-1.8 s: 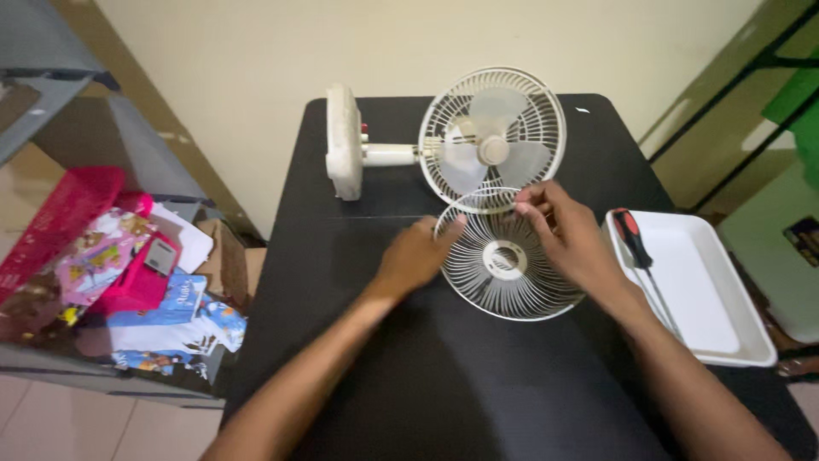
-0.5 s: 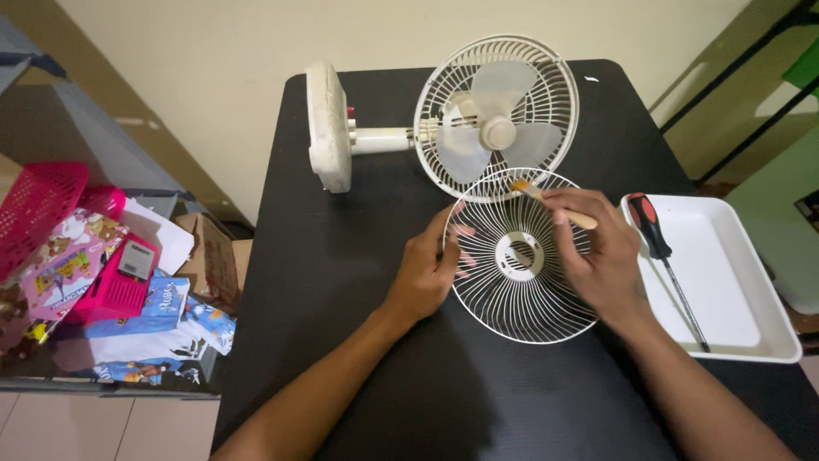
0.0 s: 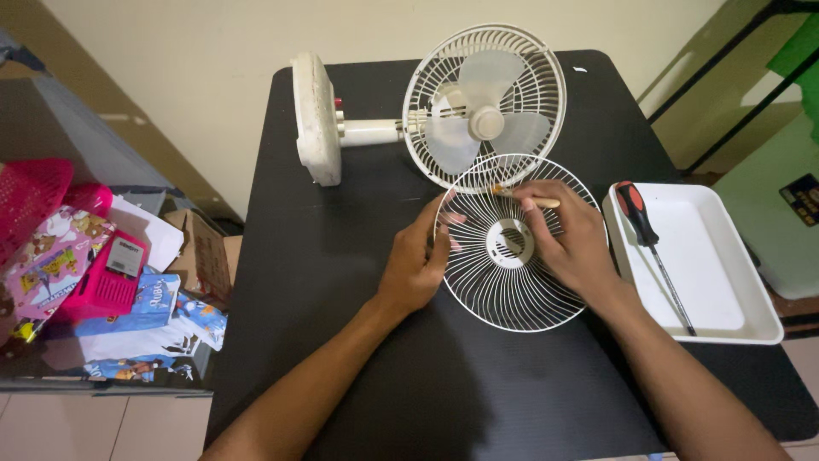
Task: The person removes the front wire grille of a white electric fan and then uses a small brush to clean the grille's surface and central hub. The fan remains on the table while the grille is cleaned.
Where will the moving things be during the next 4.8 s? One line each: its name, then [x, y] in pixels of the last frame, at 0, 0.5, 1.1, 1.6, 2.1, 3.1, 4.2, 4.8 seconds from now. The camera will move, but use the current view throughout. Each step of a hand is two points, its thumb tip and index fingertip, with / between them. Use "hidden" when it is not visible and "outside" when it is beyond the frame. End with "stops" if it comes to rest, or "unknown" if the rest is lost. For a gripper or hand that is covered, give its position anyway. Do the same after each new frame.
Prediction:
small wooden-handled brush: [526, 197] [537, 200] [546, 198] [549, 201] [568, 201] [553, 192] [558, 200] [564, 190]
right hand: [525, 204]/[520, 192] [537, 197]/[533, 198] [546, 191]/[541, 198] [549, 190]/[542, 198] [558, 194]/[553, 195] [552, 188]/[541, 191] [562, 192]/[554, 200] [561, 192]/[553, 188]

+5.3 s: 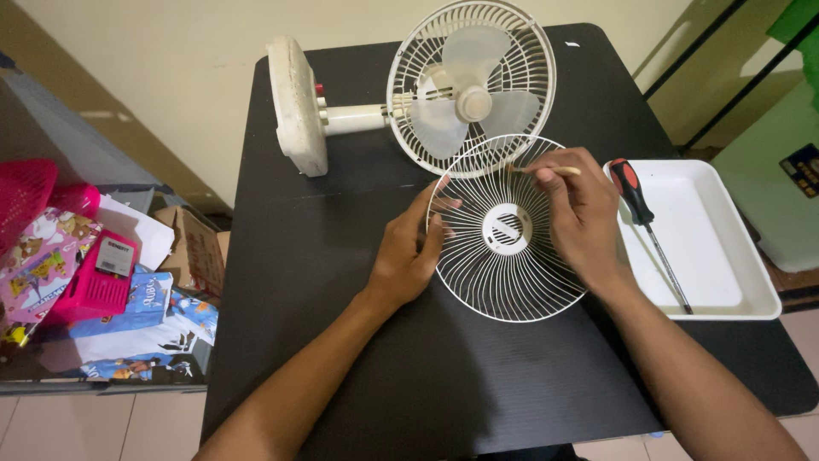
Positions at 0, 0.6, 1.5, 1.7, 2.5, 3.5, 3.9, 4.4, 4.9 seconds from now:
small wooden-handled brush: [545, 170] [552, 172] [556, 175] [557, 175] [568, 173] [555, 168] [557, 170] [559, 173] [569, 173]
right hand: [539, 168]/[530, 170] [550, 162]/[544, 177] [555, 163]/[546, 177] [556, 161]/[544, 177] [572, 163]/[561, 174] [554, 158]/[542, 171] [561, 157]/[546, 169] [564, 156]/[545, 172] [582, 161]/[564, 169]

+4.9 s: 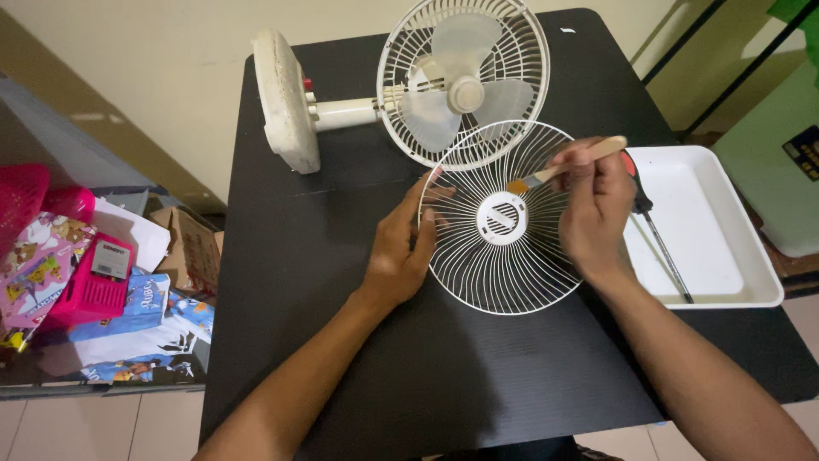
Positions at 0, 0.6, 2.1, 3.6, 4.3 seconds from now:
white wire fan grille: [504, 218] [503, 217] [505, 219] [492, 231] [487, 247]
small wooden-handled brush: [567, 164] [576, 153] [560, 164] [529, 160] [501, 187]
left hand: [433, 209]/[434, 163] [432, 212]/[432, 167] [430, 212]/[433, 167] [407, 195]/[418, 208] [435, 244]/[438, 168]
right hand: [580, 151]/[562, 159] [577, 154]/[564, 165] [564, 148]/[546, 162] [532, 162]/[521, 156] [503, 180]/[492, 187]

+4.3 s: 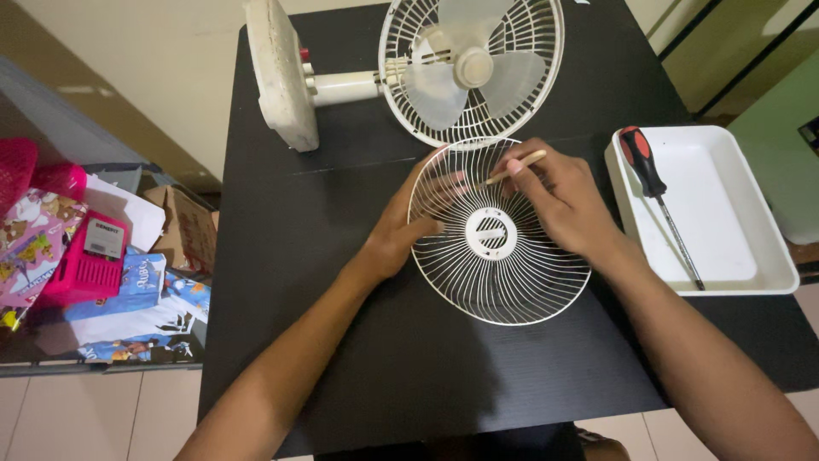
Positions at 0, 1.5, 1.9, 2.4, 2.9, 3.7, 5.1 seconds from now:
small wooden-handled brush: [511, 170] [518, 158] [522, 163] [525, 164] [525, 168] [524, 156] [530, 168]
right hand: [513, 163]/[501, 170] [523, 160]/[510, 158] [525, 152]/[513, 158] [525, 149]/[513, 164] [529, 150]/[515, 164] [518, 153]/[517, 154] [534, 144]/[520, 164]

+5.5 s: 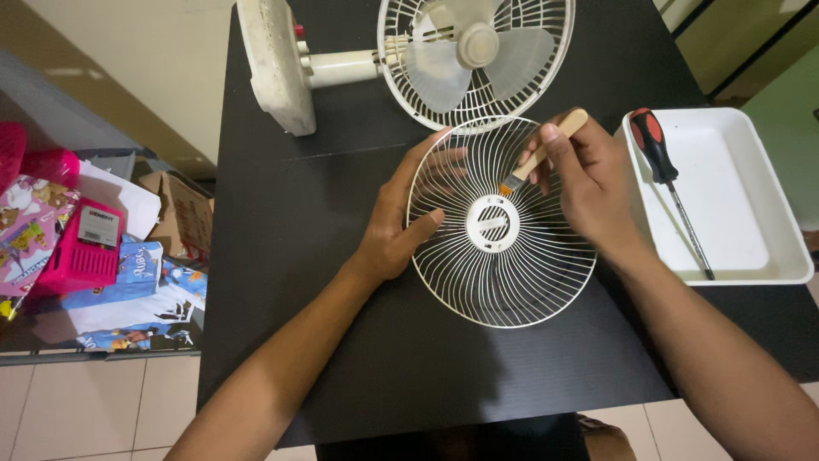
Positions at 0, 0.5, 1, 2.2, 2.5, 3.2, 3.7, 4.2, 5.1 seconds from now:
small wooden-handled brush: [544, 152] [582, 134] [547, 140] [576, 152] [580, 133] [547, 149] [553, 150] [554, 153] [573, 145]
right hand: [549, 128]/[534, 146] [593, 119]/[578, 134] [549, 122]/[539, 140] [586, 126]/[568, 143] [585, 121]/[578, 137] [549, 122]/[537, 147] [561, 119]/[542, 148] [562, 121]/[543, 148] [582, 119]/[565, 140]

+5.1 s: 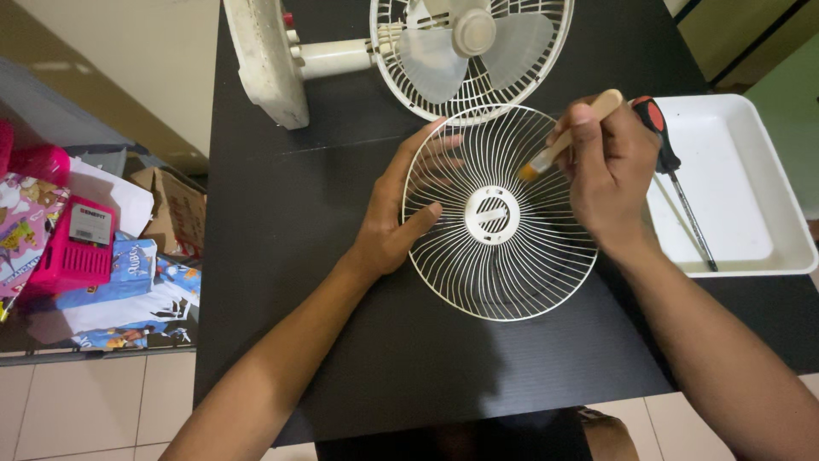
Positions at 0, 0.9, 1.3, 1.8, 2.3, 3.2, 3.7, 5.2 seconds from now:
white wire fan grille: [495, 214] [484, 195] stops
small wooden-handled brush: [571, 136] [545, 126] [545, 131] [547, 136] [544, 136] [545, 137] [556, 132] [543, 136]
left hand: [445, 209]/[437, 122] [435, 190]/[418, 112] [434, 190]/[418, 112] [433, 193]/[419, 116] [434, 189]/[416, 114] [430, 190]/[415, 112] [430, 194]/[415, 112] [430, 186]/[414, 113]
right hand: [580, 108]/[562, 130] [549, 109]/[531, 124] [555, 110]/[535, 130] [559, 112]/[537, 130] [553, 113]/[534, 132] [559, 114]/[540, 127] [570, 106]/[551, 121] [552, 112]/[533, 131]

